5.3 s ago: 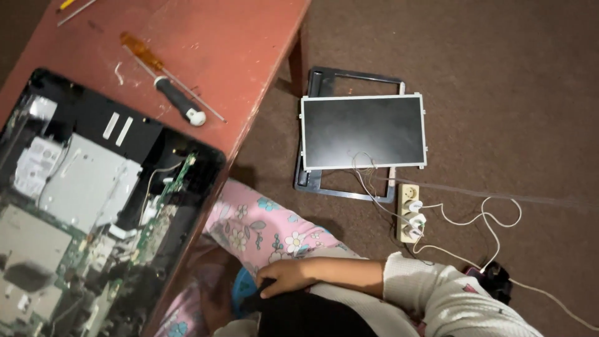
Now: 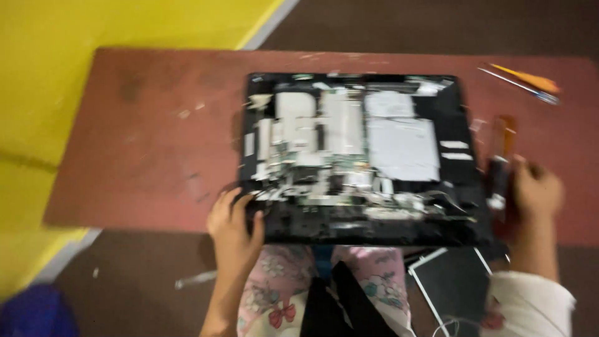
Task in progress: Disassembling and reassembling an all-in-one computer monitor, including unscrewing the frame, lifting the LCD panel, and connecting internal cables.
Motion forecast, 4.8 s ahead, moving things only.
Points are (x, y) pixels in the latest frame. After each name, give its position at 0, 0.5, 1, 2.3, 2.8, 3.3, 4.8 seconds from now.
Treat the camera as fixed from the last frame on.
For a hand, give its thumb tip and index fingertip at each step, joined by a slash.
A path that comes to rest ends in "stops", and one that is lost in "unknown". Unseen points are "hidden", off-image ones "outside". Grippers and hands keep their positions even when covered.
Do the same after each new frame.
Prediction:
open black computer chassis: (360, 159) (372, 147) (380, 137) hidden (331, 140) (354, 123) (349, 129)
left hand: (261, 210)/(253, 193) (259, 205)/(244, 173) (267, 210)/(254, 179) unknown

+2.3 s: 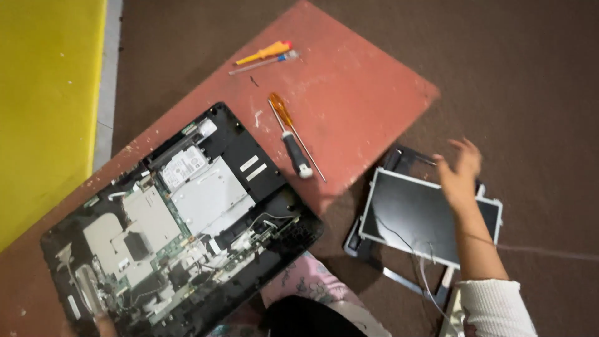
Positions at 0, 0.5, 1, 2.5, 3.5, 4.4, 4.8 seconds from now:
open black computer chassis: hidden (191, 233) (153, 240) (168, 235) (168, 233) (168, 233) (161, 234)
right hand: (436, 160)/(450, 146) (413, 233)/(412, 220) (264, 237)/(254, 207) (284, 240)/(262, 211) (181, 233)/(179, 228) (187, 236)/(179, 236) (155, 267)/(151, 263)

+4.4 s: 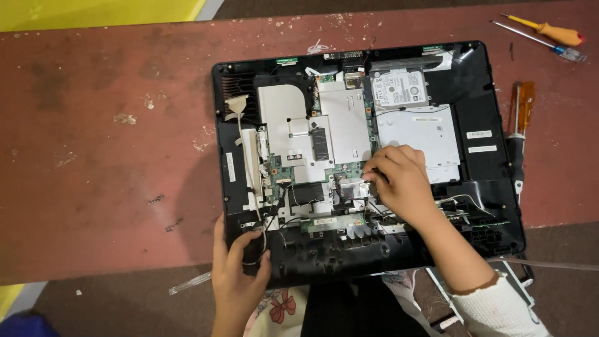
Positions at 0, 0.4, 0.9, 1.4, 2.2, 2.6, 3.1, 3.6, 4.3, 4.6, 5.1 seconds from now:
open black computer chassis: (363, 164) (367, 161) (369, 164) (368, 166) (359, 162) (357, 159) (355, 153) (365, 159) (380, 152) (379, 155) (361, 156)
left hand: (267, 257)/(260, 235) (266, 255)/(258, 235) (266, 257)/(259, 235) (267, 257)/(260, 236) (265, 256)/(257, 235) (264, 256)/(256, 235) (259, 254)/(250, 233) (261, 251)/(250, 232) (255, 258)/(249, 239) stops
right hand: (370, 177)/(366, 172) (337, 190)/(331, 182) (295, 189)/(276, 181) (306, 153)/(303, 167) (333, 134)/(317, 111) (336, 136)/(324, 103) (321, 159)/(308, 123) (313, 172)/(306, 142) (306, 201)/(285, 185) (304, 198)/(287, 185) (404, 200)/(400, 185)

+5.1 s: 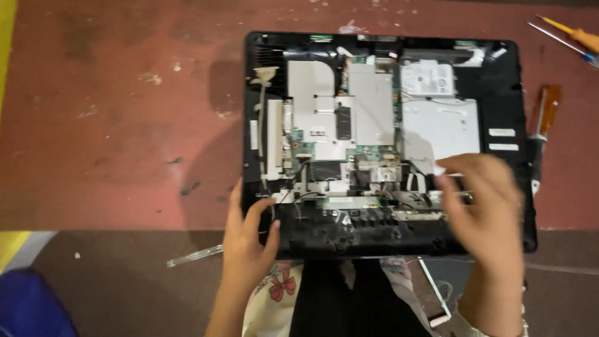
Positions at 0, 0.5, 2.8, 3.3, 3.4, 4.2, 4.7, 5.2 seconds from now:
open black computer chassis: (386, 145) (403, 135) stops
thin multicolored wire cable: hidden hidden (456, 264) (580, 242) outside (517, 240) (469, 219) (520, 223)
left hand: (277, 225)/(272, 202) (318, 207)/(316, 184) unknown
right hand: (438, 184)/(436, 169) (375, 206)/(373, 193) (444, 259)/(454, 271) (536, 247)/(583, 257) (591, 248)/outside (517, 306)/(500, 290) (497, 255)/(517, 212) outside

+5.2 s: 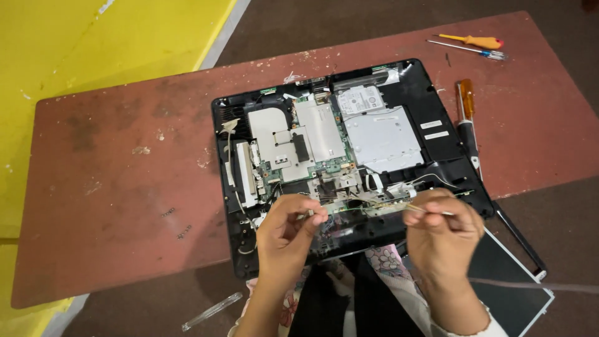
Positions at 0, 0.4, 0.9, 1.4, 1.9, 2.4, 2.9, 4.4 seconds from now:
thin multicolored wire cable: (360, 208) (390, 205) (426, 159) (338, 190) (318, 201) (314, 209) (314, 234) (369, 288)
left hand: (321, 219)/(316, 207) (321, 221)/(319, 212) (294, 214)/(286, 208) (181, 216)/(173, 210) (176, 217)/(169, 214) (184, 221)/(179, 219) (230, 232)/(221, 226) (354, 299)/(356, 289)
right hand: (428, 220)/(431, 208) (492, 213)/(495, 202) (544, 193)/(544, 185) (509, 160)/(494, 162) (461, 161)/(455, 151) (444, 170)/(444, 151) (394, 186)/(395, 179) (326, 207)/(324, 196)

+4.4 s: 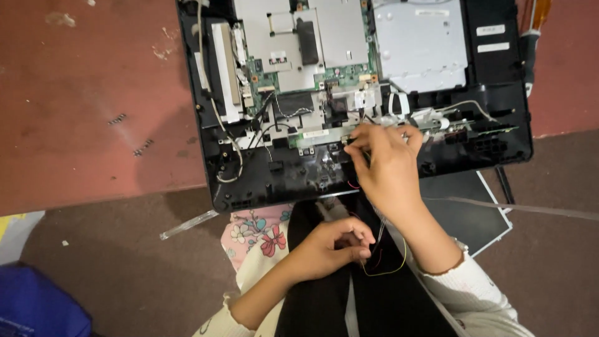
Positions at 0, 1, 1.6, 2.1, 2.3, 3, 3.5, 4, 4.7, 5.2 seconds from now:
thin multicolored wire cable: (388, 248) (347, 212) (360, 212) (361, 181) (360, 181) stops
narrow green circuit board: (323, 137) (323, 137) (340, 131) (341, 136) (341, 135) (341, 132) (340, 134) (339, 133) (339, 138) (337, 132)
left hand: (365, 253)/(369, 243) (330, 171)/(332, 152) (332, 146)/(332, 130) (332, 146)/(330, 133) (334, 145)/(331, 133) (337, 143)/(335, 131) (338, 141)/(337, 131) (336, 139)/(333, 135) (333, 148)/(330, 136) (333, 144)/(335, 129)
right hand: (352, 149)/(354, 134) (343, 145)/(355, 140) (342, 148)/(354, 148) (349, 145)/(349, 125) (346, 148)/(345, 129) (345, 145)/(346, 124) (346, 143)/(344, 130) (343, 144)/(343, 131) (356, 133)/(344, 131) (345, 146)/(343, 127)

